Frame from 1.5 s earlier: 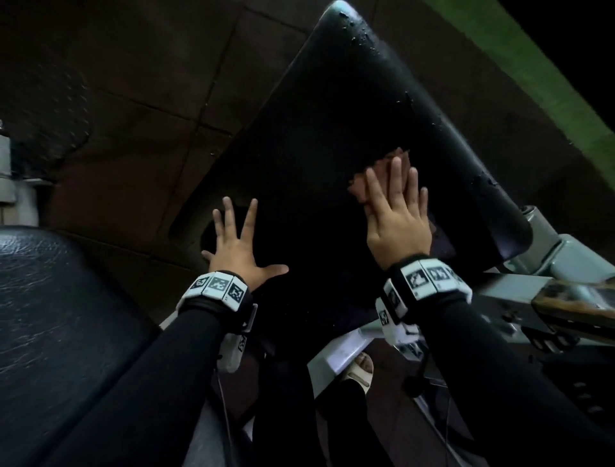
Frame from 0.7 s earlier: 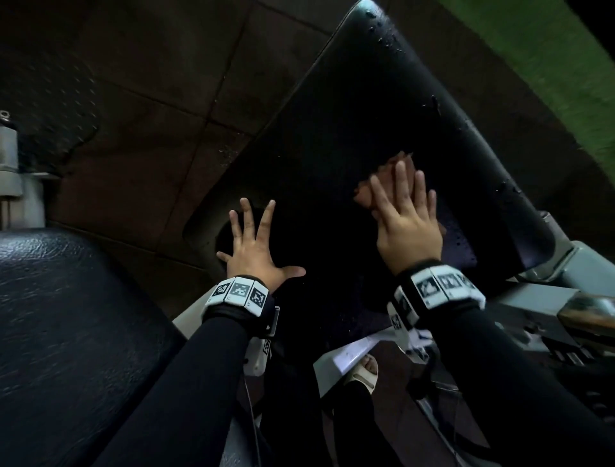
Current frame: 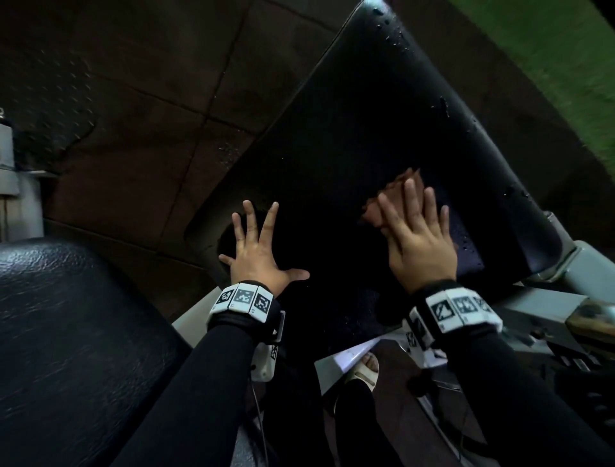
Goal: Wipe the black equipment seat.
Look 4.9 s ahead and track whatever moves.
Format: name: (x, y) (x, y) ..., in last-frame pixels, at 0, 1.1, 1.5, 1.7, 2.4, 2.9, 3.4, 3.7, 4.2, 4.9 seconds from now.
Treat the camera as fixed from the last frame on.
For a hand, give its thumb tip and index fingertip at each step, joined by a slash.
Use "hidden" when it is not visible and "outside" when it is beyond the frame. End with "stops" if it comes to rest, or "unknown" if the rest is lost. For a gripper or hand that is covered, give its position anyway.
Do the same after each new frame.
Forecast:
brown cleaning cloth: (396, 199) (313, 90) (315, 175) (354, 119) (347, 155) (287, 126) (409, 208) (467, 243) (525, 234) (507, 220)
left hand: (312, 279)/(276, 202) (303, 248)/(251, 198) (301, 243)/(245, 200) (300, 242)/(244, 199) (301, 244)/(240, 194) (300, 248)/(244, 191) stops
right hand: (389, 231)/(385, 197) (297, 122)/(295, 87) (326, 213)/(302, 179) (352, 152)/(343, 116) (346, 195)/(336, 156) (287, 156)/(267, 127) (404, 252)/(400, 204) (440, 257)/(484, 232) (522, 236)/(556, 234) (480, 230)/(510, 206)

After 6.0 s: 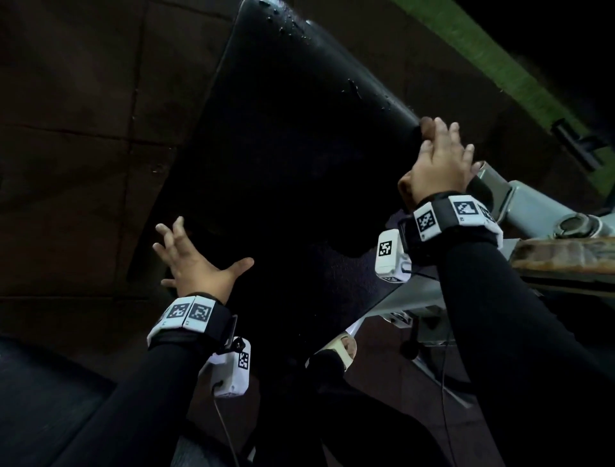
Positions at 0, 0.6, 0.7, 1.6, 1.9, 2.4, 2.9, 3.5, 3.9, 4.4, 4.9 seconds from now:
brown cleaning cloth: (429, 135) (370, 77) (362, 72) (352, 113) (388, 112) (339, 75) outside (279, 1) (256, 16) outside (304, 177)
left hand: (251, 259)/(183, 219) (253, 260)/(184, 218) (253, 259)/(185, 218) (253, 258)/(183, 217) (253, 258)/(183, 218) (254, 260)/(190, 224) (256, 259)/(190, 223) (256, 258)/(195, 225) (256, 258)/(196, 225) (254, 259)/(186, 218) (250, 261)/(179, 220)
right hand: (428, 142)/(440, 116) (367, 90)/(380, 61) (344, 104)/(354, 62) (331, 160)/(322, 114) (369, 150)/(372, 102) (324, 121)/(341, 74) (241, 42)/outside (280, 37)/outside (260, 73)/(245, 25) (253, 38)/outside (326, 237)/(297, 200)

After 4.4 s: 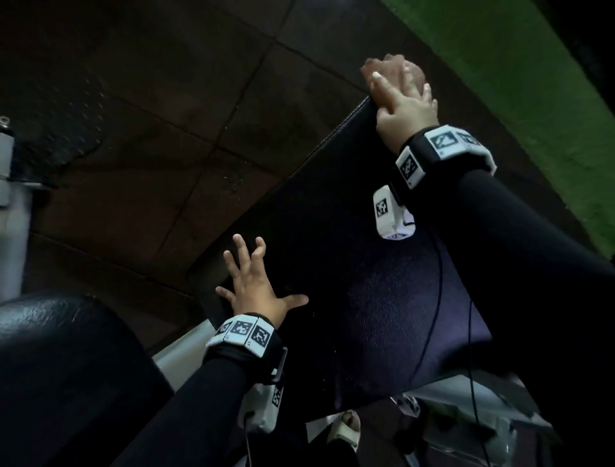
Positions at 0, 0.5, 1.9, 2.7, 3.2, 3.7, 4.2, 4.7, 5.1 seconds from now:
brown cleaning cloth: (392, 77) (388, 242) (412, 361) (343, 378) (315, 379) (263, 351) (323, 354) (283, 321) (332, 299)
left hand: (308, 298)/(260, 238) (302, 298)/(255, 238) (420, 373)/(382, 348) (348, 381)/(312, 384) (317, 382)/(283, 388) (258, 347)/(241, 342) (326, 356)/(292, 341) (263, 327)/(238, 315) (341, 299)/(311, 276)
right hand: (383, 111)/(375, 73) (388, 303)/(373, 259) (455, 316)/(497, 281) (447, 316)/(497, 280) (447, 316)/(496, 279) (386, 306)/(431, 257) stops

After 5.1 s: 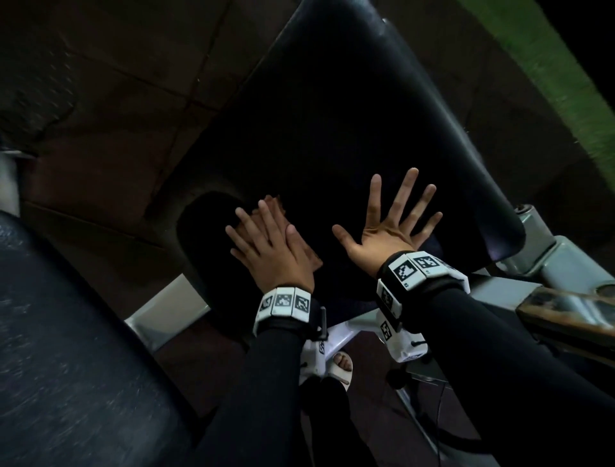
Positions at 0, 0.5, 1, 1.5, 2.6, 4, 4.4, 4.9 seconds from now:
brown cleaning cloth: (282, 227) (188, 229) (231, 175) (210, 235) (231, 99) hidden hidden hidden
left hand: (289, 226)/(258, 206) (182, 219)/(158, 213) (237, 172)/(210, 153) (209, 228)/(178, 226) (263, 123)/(229, 92) (283, 24)/(285, 2) (272, 39)/(275, 13) (257, 65)/(259, 54)
right hand: (327, 229)/(372, 171) (327, 227)/(371, 173) (327, 227)/(372, 173) (327, 227)/(373, 173) (310, 120)/(388, 59) (320, 135)/(381, 75) (312, 128)/(373, 82) (308, 126)/(389, 56)

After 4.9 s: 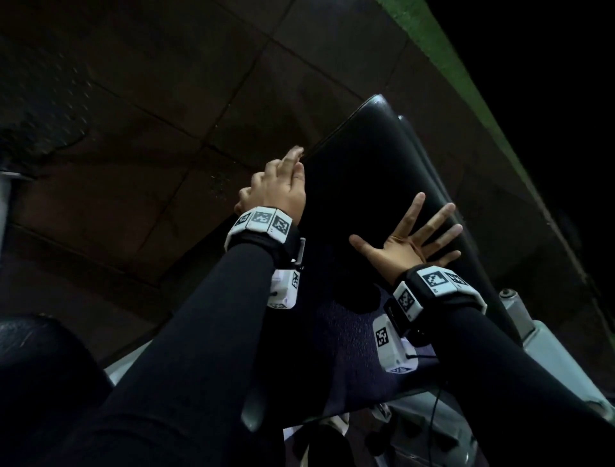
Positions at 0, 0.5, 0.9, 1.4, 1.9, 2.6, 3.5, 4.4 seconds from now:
brown cleaning cloth: hidden hidden hidden hidden hidden hidden (324, 339) (319, 327)
left hand: (298, 166)/(299, 152) (255, 200)/(254, 186) (199, 248)/(200, 227) (160, 271)/(164, 258) (191, 345)/(180, 332) (223, 376)/(199, 367) (357, 360)/(351, 329) (275, 325)/(264, 284)
right hand: (343, 233)/(422, 188) (349, 234)/(414, 199) (350, 236)/(420, 197) (347, 236)/(416, 194) (350, 235)/(420, 195) (354, 248)/(416, 200) (390, 344)/(410, 307) (293, 360)/(310, 320)

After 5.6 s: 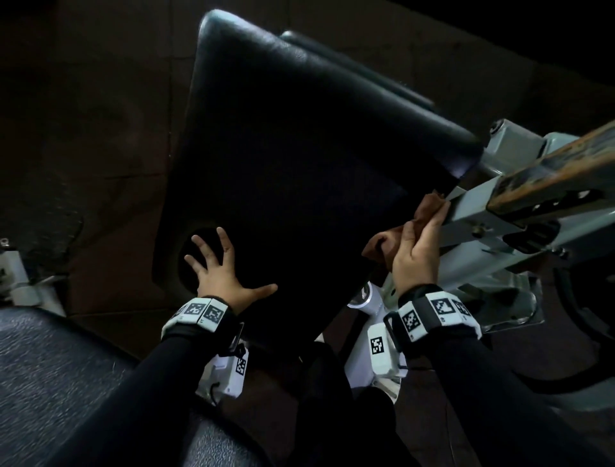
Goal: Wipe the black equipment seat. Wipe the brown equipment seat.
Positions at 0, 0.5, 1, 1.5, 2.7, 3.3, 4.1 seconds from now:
brown cleaning cloth: (404, 234) (358, 283) (346, 301) (297, 358) (446, 307) outside outside
left hand: (278, 287)/(220, 226) (280, 287)/(222, 224) (279, 286)/(222, 225) (279, 286)/(224, 227) (347, 275)/(338, 245) outside/(608, 457) outside
right hand: (409, 222)/(448, 203) (359, 274)/(397, 260) (350, 287)/(378, 275) (297, 345)/(333, 325) (439, 288)/(446, 252) outside outside

